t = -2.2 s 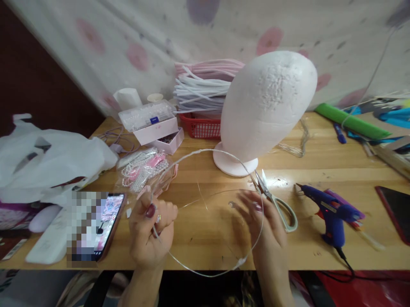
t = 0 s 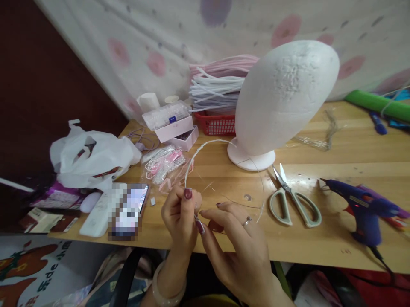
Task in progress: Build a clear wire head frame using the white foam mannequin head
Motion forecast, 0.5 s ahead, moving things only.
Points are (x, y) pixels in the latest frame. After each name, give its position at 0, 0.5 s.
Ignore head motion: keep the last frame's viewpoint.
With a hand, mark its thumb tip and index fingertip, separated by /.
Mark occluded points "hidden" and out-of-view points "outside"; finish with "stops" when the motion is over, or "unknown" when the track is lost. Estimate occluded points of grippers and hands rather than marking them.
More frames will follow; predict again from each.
left hand: (188, 190)/(190, 215) (196, 205)/(201, 215)
right hand: (206, 224)/(202, 220) (213, 227)/(206, 232)

